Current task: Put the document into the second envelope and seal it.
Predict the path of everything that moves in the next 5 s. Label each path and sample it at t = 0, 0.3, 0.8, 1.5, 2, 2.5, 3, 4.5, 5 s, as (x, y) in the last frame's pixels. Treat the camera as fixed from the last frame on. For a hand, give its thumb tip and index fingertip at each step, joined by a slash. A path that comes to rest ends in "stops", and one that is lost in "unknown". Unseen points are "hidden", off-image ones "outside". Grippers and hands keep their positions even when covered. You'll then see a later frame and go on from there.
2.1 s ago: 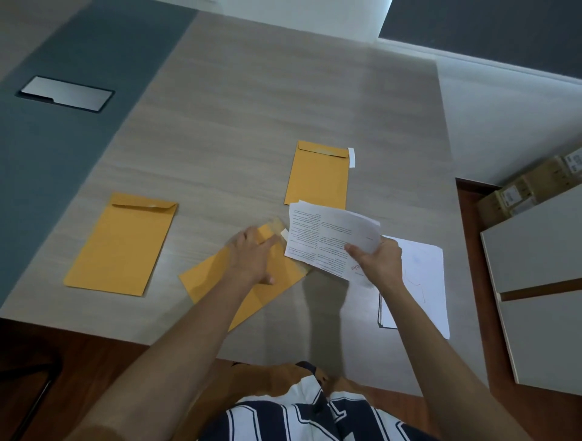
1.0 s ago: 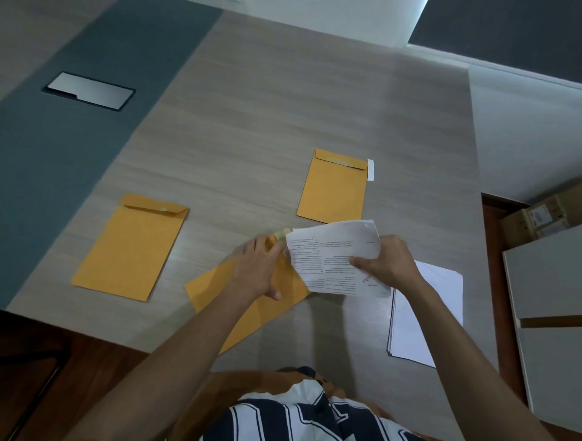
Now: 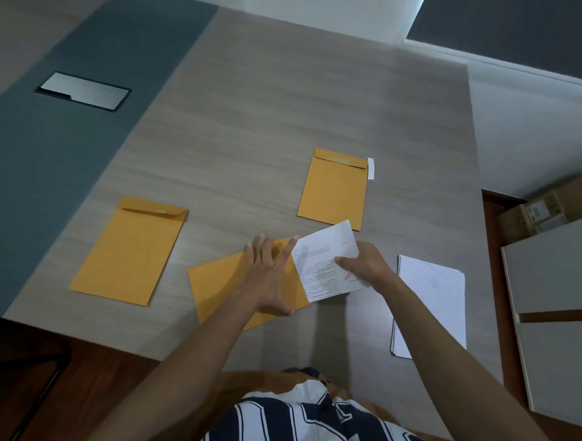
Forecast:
yellow paper envelope: (250, 285) (261, 283) (275, 279) (280, 277) (280, 281) (278, 283) (280, 282) (268, 284) (277, 291)
printed white document: (326, 262) (328, 266) (330, 264) (326, 275) (327, 282) (324, 282) hidden hidden hidden
white adhesive backing strip: hidden hidden hidden hidden hidden hidden hidden (324, 273) (341, 252)
left hand: (296, 312)/(292, 233) (304, 314)/(305, 237) (315, 310)/(315, 231) (316, 309)/(323, 229) (317, 315)/(323, 234) (316, 321)/(315, 237) (319, 317)/(319, 235) (313, 313)/(301, 253) (309, 278)/(293, 243)
right hand: (337, 259)/(336, 252) (323, 264)/(324, 256) (326, 258)/(325, 259) (322, 263)/(321, 267) (324, 270)/(318, 270) (321, 274)/(316, 275) (321, 274)/(314, 270) (325, 258)/(325, 257) (356, 247)/(355, 248)

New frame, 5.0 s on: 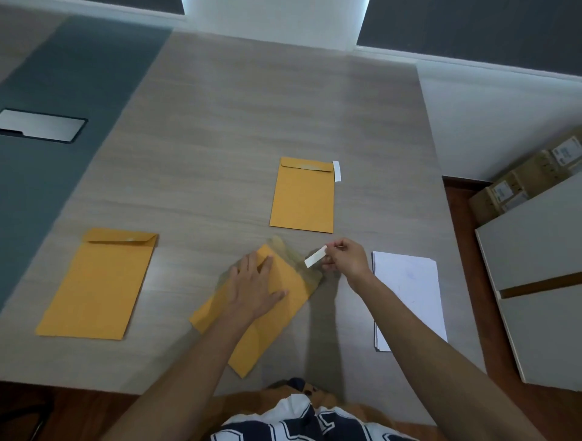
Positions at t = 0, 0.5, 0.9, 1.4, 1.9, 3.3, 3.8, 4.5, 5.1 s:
yellow paper envelope: (257, 305) (296, 296) (298, 300) (293, 304) (292, 304) (288, 302) (287, 305) (301, 220) (304, 202)
white adhesive backing strip: (316, 256) (351, 220) stops
left hand: (287, 287)/(268, 254) (272, 280)/(259, 262) (278, 278)/(269, 241) (254, 290)/(262, 270) (248, 285)/(254, 271) (273, 264)/(265, 253) (274, 261)/(263, 262) (281, 177)/(278, 174) (287, 166)/(282, 160)
right hand: (330, 250)/(329, 251) (340, 236)/(354, 225) (294, 261)/(289, 231) (294, 275)/(273, 254) (331, 281)/(309, 259) (300, 254)/(307, 246) (303, 260)/(312, 250) (320, 181)/(330, 177) (321, 168)/(331, 162)

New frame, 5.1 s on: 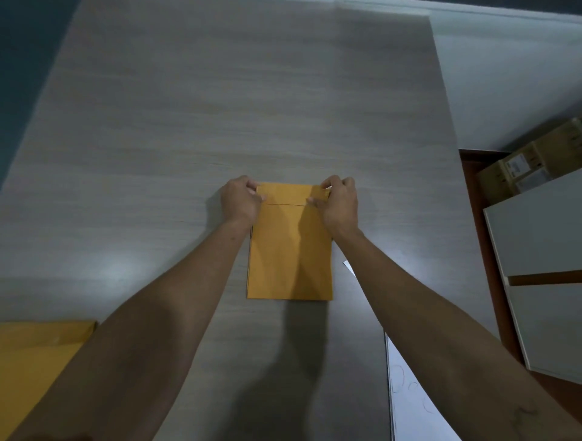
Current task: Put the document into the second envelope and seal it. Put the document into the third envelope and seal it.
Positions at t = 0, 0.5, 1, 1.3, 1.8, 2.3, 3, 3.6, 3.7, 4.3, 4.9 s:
yellow paper envelope: (32, 368) (32, 368) (32, 368) (61, 370) (56, 387) (194, 373) (233, 413) (244, 431) (244, 433) (250, 439) (242, 433)
left hand: (264, 196)/(257, 189) (243, 229)/(238, 222) (91, 373)/(69, 362) outside outside (129, 418)/(110, 402) (252, 435)/(236, 375) outside/(258, 366) outside/(258, 369) (263, 440)/(274, 356) (391, 412)/(372, 383)
right hand: (310, 198)/(324, 187) (286, 221)/(298, 214) (155, 358)/(166, 337) (73, 435)/(95, 399) (57, 427)/(79, 407) (216, 381)/(218, 387) (302, 378)/(298, 363) (301, 383)/(298, 383) (294, 384)/(298, 384) (312, 385)/(305, 385) (441, 389)/(469, 374)

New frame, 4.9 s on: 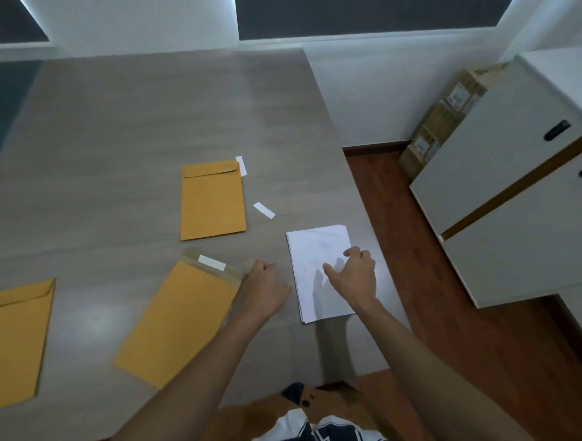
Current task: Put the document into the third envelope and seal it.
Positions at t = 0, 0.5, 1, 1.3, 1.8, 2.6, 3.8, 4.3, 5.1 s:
yellow paper envelope: (180, 318) (180, 318) (180, 318) (180, 318) (180, 318) (180, 318) (177, 330) (175, 323) (174, 322)
white document with red scribbles: (321, 271) (325, 271) (328, 270) (324, 262) (244, 245) (203, 288) (242, 257) (241, 267) (246, 266)
left hand: (288, 284)/(277, 274) (315, 276)/(299, 271) (315, 272)/(307, 271) (305, 264)/(301, 262) (240, 261)/(235, 251) (166, 316)/(168, 296) (198, 308)/(190, 271) (196, 310)/(196, 269) (199, 309)/(200, 268)
right hand: (324, 263)/(346, 253) (330, 274)/(357, 260) (329, 275)/(356, 259) (330, 269)/(356, 252) (271, 260)/(274, 251) (226, 290)/(237, 277) (261, 251)/(269, 237) (258, 262)/(260, 255) (258, 259)/(261, 249)

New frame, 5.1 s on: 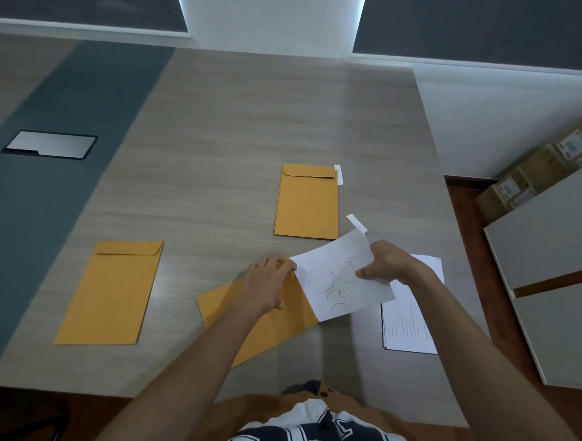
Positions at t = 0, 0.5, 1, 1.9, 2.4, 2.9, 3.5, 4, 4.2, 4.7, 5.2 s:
yellow paper envelope: (258, 311) (260, 311) (260, 303) (279, 299) (271, 300) (271, 300) (268, 299) (283, 301) (293, 309) (294, 314) (294, 314)
white document with red scribbles: (341, 276) (334, 276) (329, 282) hidden hidden hidden hidden hidden hidden hidden hidden
white adhesive backing strip: (314, 273) (314, 273) (314, 273) (314, 273) (314, 273) (324, 282) (333, 273) (374, 238) stops
left hand: (284, 306)/(292, 266) (286, 307)/(293, 259) (308, 330)/(298, 255) (320, 333)/(317, 253) (312, 329)/(305, 259) (314, 326)/(299, 255) (313, 321)/(295, 253) (295, 279)/(277, 255) (285, 281)/(277, 262) (287, 283)/(281, 245) (268, 286)/(278, 265)
right hand: (358, 273)/(360, 263) (348, 274)/(346, 270) (334, 280)/(333, 270) (321, 293)/(316, 289) (333, 268)/(340, 270) (314, 283)/(327, 277) (328, 270)/(336, 269) (373, 237)/(373, 238) (348, 242)/(364, 231) (319, 277)/(310, 253) (301, 290)/(288, 263)

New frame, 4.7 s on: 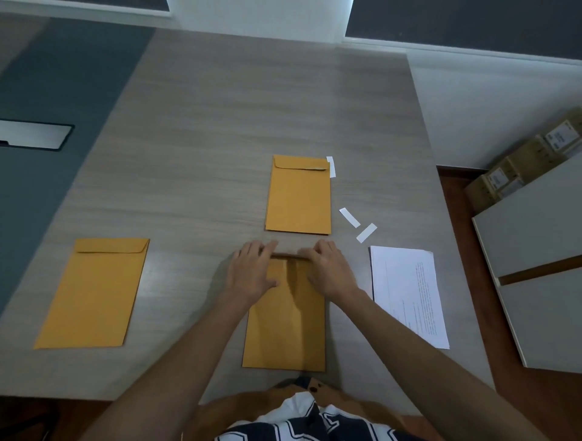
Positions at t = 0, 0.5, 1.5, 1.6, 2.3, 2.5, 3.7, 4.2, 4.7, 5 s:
yellow paper envelope: (286, 311) (286, 311) (290, 311) (290, 312) (290, 311) (290, 311) (301, 214) (301, 195) stops
left hand: (279, 280)/(272, 241) (259, 284)/(270, 262) (302, 292)/(303, 263) (298, 290)/(299, 263) (262, 280)/(259, 269) (271, 262)/(265, 252) (278, 176)/(274, 173) (280, 160)/(275, 157) (287, 175)/(292, 165) (294, 178)/(292, 165)
right hand: (311, 273)/(302, 249) (293, 287)/(279, 259) (328, 285)/(312, 261) (329, 285)/(313, 260) (324, 276)/(314, 261) (311, 263)/(314, 251) (318, 180)/(326, 174) (316, 164)/(322, 158) (321, 177)/(314, 170) (319, 177)/(313, 164)

